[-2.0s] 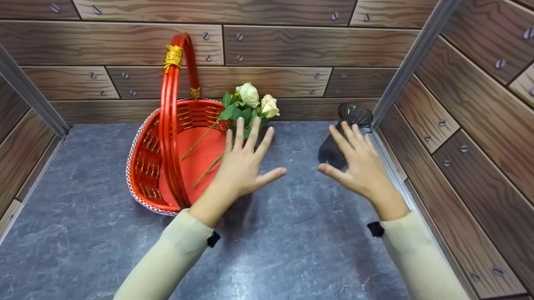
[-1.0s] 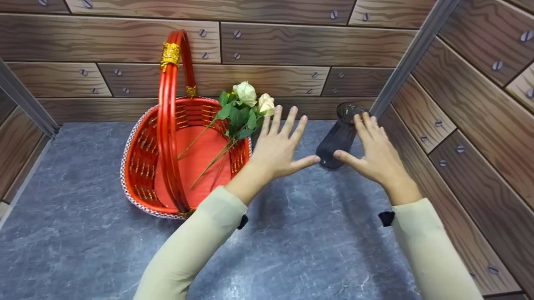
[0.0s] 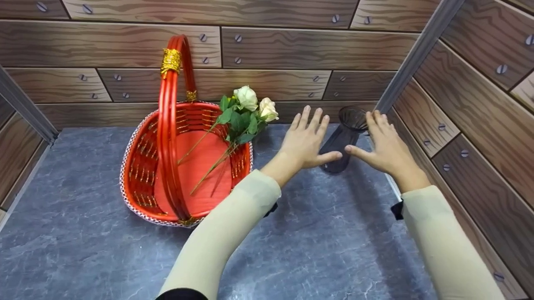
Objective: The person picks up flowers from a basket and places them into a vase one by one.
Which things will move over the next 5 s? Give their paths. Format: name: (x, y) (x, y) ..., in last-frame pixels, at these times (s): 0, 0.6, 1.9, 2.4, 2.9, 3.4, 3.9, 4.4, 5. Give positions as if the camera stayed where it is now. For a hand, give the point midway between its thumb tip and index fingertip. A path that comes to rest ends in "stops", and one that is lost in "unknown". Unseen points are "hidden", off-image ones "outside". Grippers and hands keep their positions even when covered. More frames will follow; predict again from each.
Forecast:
dark glass vase: (344, 140) (344, 140) (343, 142) (343, 143) (336, 146) (333, 148) (331, 148) (329, 149) (326, 151)
left hand: (340, 139) (341, 132) (352, 127) (350, 125) (344, 125) (343, 126) (342, 127) (338, 129) (334, 131)

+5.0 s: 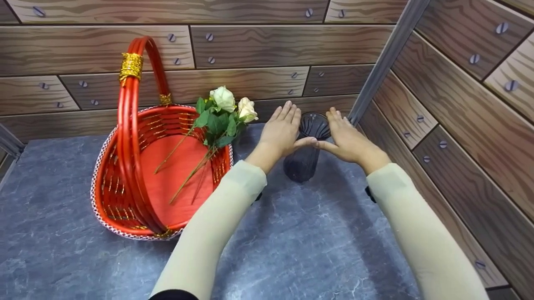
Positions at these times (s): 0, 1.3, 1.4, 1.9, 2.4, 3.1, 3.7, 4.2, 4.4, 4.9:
dark glass vase: (306, 150) (295, 157) (294, 157) (290, 159) (286, 162) stops
left hand: (314, 129) (301, 136) (301, 136) unknown

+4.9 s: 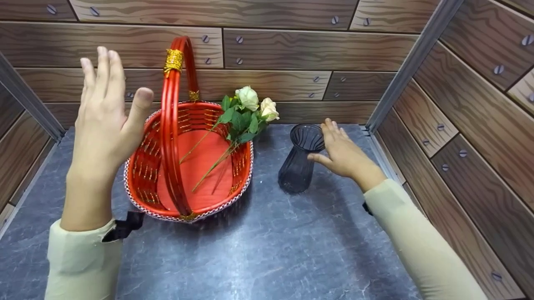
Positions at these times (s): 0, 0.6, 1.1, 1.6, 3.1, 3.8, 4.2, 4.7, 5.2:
left hand: (144, 76) (154, 118) (165, 147) unknown

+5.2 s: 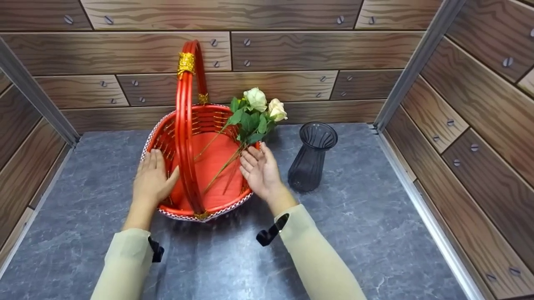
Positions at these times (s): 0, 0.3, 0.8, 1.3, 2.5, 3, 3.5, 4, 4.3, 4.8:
long-stemmed peach rose: (257, 131) (257, 131) (257, 131) (257, 131) (254, 133) (253, 134) (243, 122) (242, 116) (249, 108) (270, 98)
right hand: (262, 150) (256, 151) (255, 150) (253, 152) (242, 151) (233, 160) (229, 160) (231, 153) (239, 147) (261, 135)

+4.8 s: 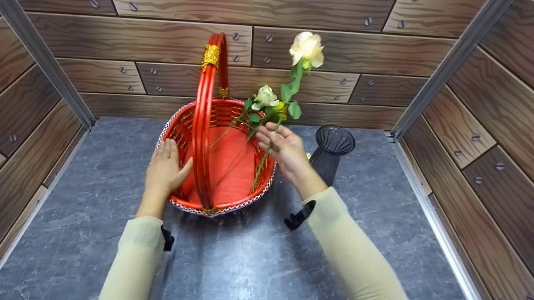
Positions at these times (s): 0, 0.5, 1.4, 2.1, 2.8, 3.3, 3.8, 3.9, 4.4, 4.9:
long-stemmed peach rose: (289, 97) (327, 81) (376, 67) (393, 63) (391, 66) (381, 68) (372, 75) (370, 77) (365, 78) (360, 80)
right hand: (276, 134) (307, 117) (350, 103) (365, 96) (364, 100) (358, 106) (352, 113) (351, 114) (347, 119) (346, 117)

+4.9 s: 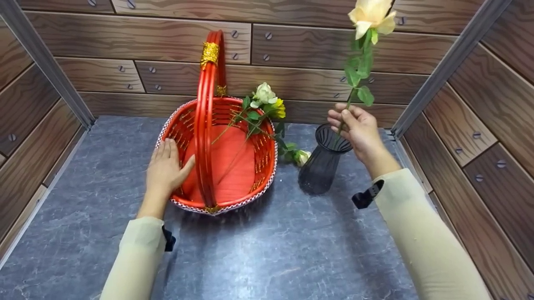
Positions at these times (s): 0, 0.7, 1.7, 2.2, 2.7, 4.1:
long-stemmed peach rose: (357, 77) (348, 80) (328, 106) stops
right hand: (343, 114) (338, 123) (343, 129) (339, 121) (307, 121) (269, 138)

